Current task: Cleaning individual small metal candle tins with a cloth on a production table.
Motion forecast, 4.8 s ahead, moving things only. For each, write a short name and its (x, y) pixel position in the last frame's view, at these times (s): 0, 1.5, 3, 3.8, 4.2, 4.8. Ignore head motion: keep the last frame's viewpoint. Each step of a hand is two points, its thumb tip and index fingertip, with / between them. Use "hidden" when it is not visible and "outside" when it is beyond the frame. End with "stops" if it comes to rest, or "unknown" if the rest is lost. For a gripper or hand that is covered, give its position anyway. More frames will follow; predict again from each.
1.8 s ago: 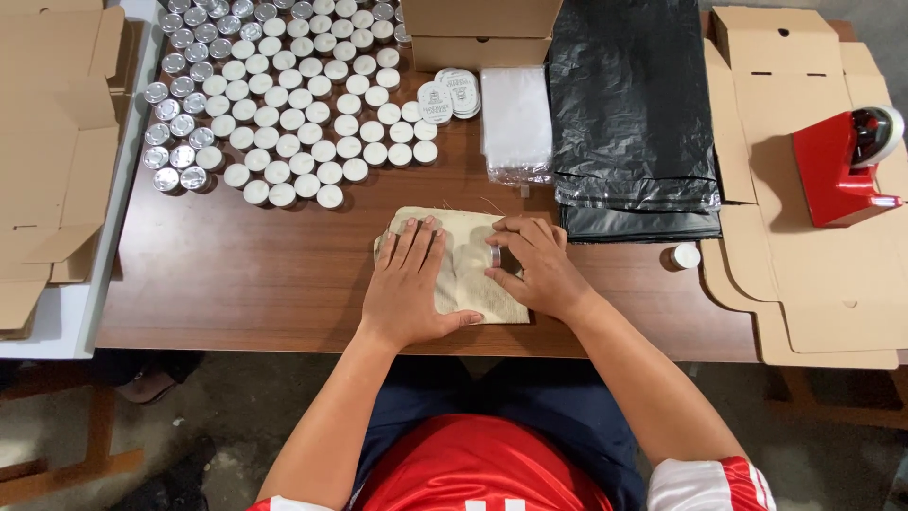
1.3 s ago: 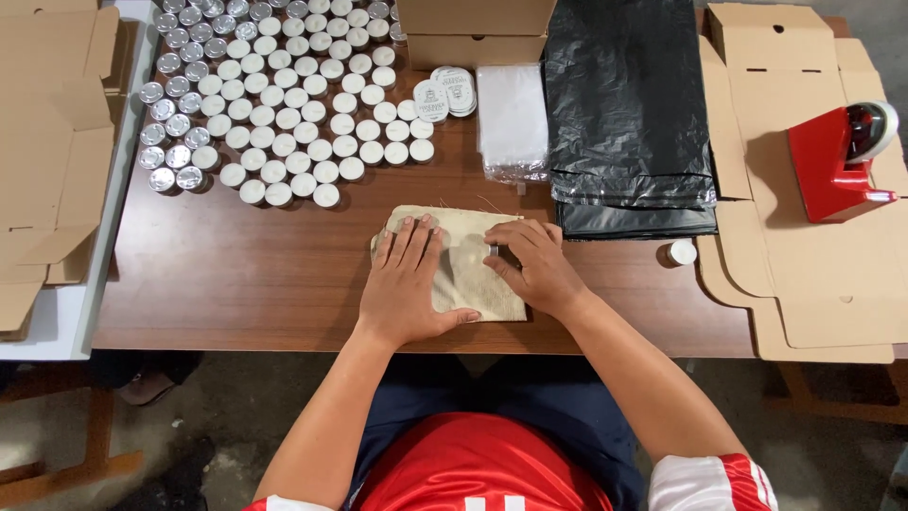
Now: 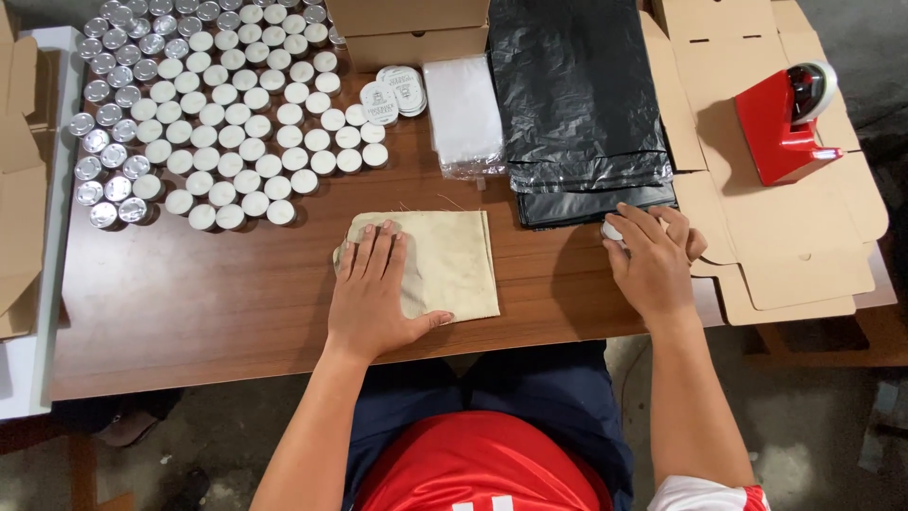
white tealight candle in metal tin: (281, 212) (291, 231) (429, 270) (428, 277) (428, 278) (437, 260)
left hand: (452, 320)/(403, 237) (305, 238)/(291, 228) (450, 317)/(402, 229) stops
right hand: (606, 242)/(609, 221) (451, 293)/(444, 264) (425, 285)/(416, 264) (426, 293)/(419, 268) (424, 295)/(418, 267) (426, 280)/(430, 247)

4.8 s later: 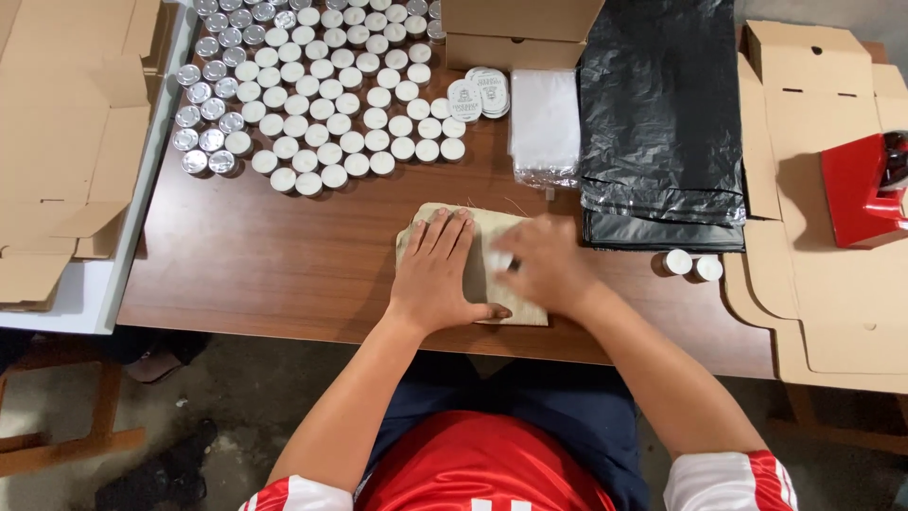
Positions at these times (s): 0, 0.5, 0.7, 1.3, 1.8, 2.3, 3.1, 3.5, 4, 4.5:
white tealight candle in metal tin: (501, 260) (493, 269) (520, 233) (496, 269) (498, 254) (504, 245) (501, 249) (504, 244) (498, 277) (499, 265)
right hand: (484, 278)/(493, 247) (487, 284)/(484, 259) (512, 242)/(513, 218) (494, 285)/(495, 261) (491, 267)/(494, 240) (499, 246)/(499, 237) (494, 262)/(497, 239) (500, 253)/(501, 236) (491, 283)/(500, 272) (492, 280)/(496, 255)

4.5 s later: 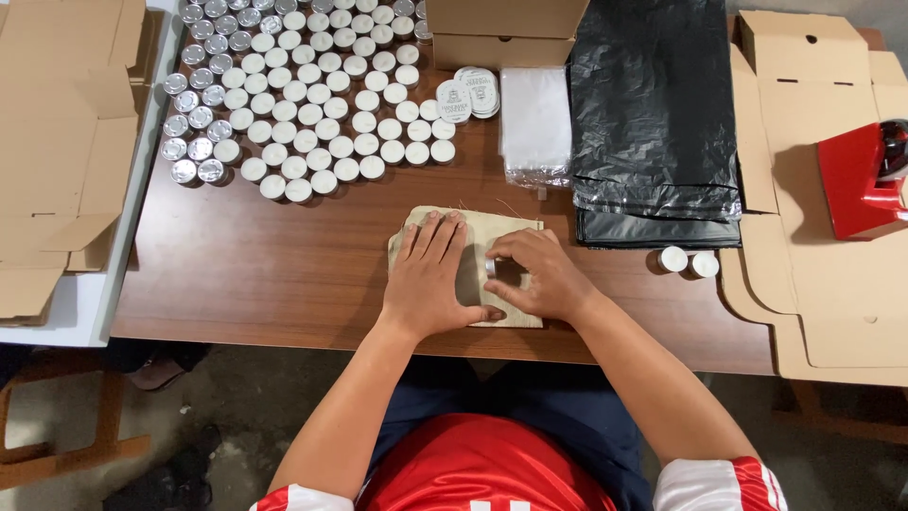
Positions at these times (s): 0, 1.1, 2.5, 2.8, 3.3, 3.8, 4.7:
white tealight candle in metal tin: (491, 267) (493, 256) (488, 264) (498, 271) (509, 276) stops
right hand: (484, 282)/(487, 257) (486, 270)/(490, 246) (476, 279)/(480, 257) (488, 285)/(489, 263) (504, 296)/(493, 256) (498, 289)/(498, 259) (489, 301)/(497, 254)

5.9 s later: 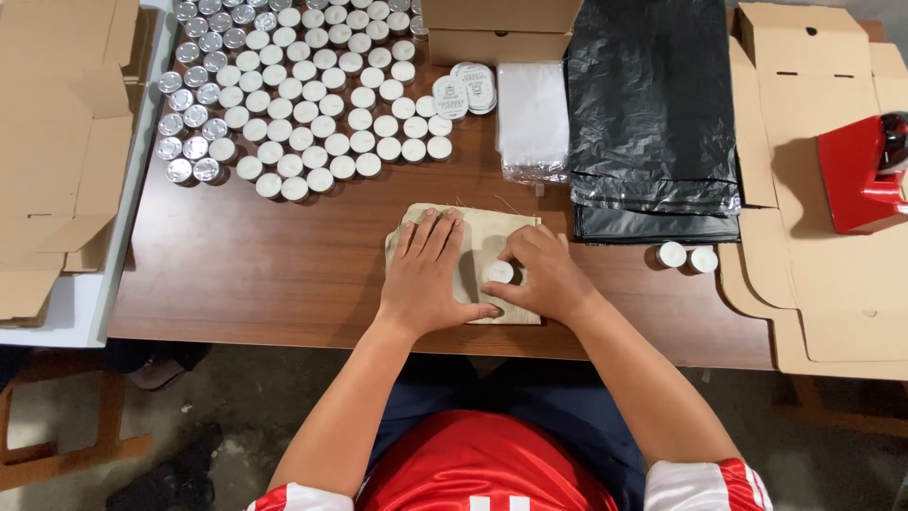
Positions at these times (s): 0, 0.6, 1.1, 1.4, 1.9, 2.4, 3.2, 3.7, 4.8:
white tealight candle in metal tin: (499, 273) (499, 272) (500, 272) (498, 268) (502, 266) (502, 264) (500, 260) (502, 261) (503, 253)
right hand: (485, 283)/(501, 260) (498, 292)/(492, 259) (492, 293)/(489, 256) (486, 282)/(502, 257) (489, 278)/(497, 255) (487, 280)/(500, 251) (486, 270)/(503, 251) (481, 284)/(497, 240) (500, 266)/(500, 241)

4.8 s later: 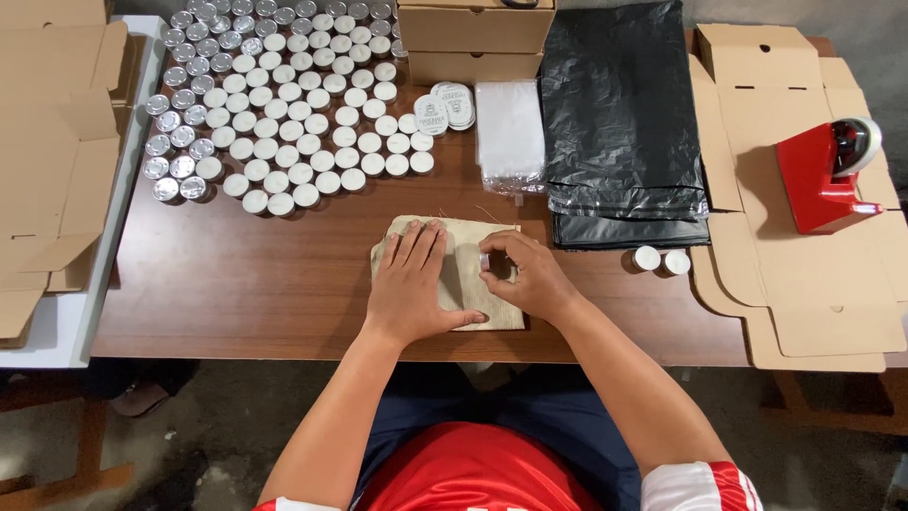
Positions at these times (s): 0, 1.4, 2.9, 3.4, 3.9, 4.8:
white tealight candle in metal tin: (485, 263) (490, 251) (496, 263) (675, 295) (679, 283) (674, 284)
left hand: (484, 322)/(443, 234) (484, 323)/(443, 235) (484, 324)/(443, 235) (483, 325)/(445, 236) (486, 325)/(445, 237) (378, 217)/(367, 189)
right hand: (483, 276)/(482, 251) (484, 258)/(488, 248) (492, 274)/(488, 251) (666, 305)/(681, 292) (657, 289)/(687, 267) (479, 296)/(485, 271)

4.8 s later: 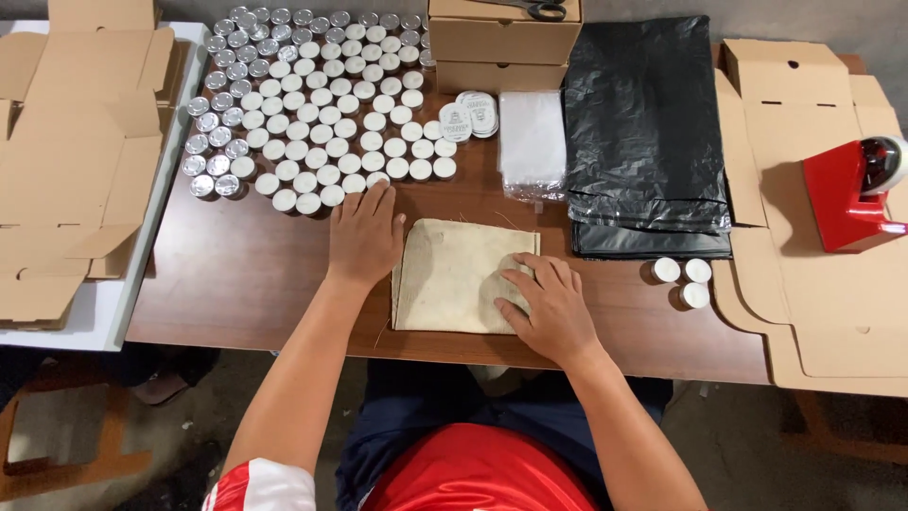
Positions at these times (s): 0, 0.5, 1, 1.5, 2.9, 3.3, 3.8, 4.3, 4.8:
white tealight candle in metal tin: (377, 180) (402, 219) (473, 286) (476, 276) (488, 272) (483, 278) (479, 272) (480, 270) (481, 259)
left hand: (400, 218)/(391, 191) (411, 220)/(414, 195) (485, 319)/(463, 249) (482, 328)/(455, 245) stops
right hand: (497, 300)/(503, 275) (495, 300)/(501, 277) (501, 302)/(503, 270) (470, 291)/(468, 266) (482, 285)/(478, 262) (477, 291)/(476, 266) (479, 285)/(477, 260) (479, 286)/(483, 261) (476, 277)/(481, 250)

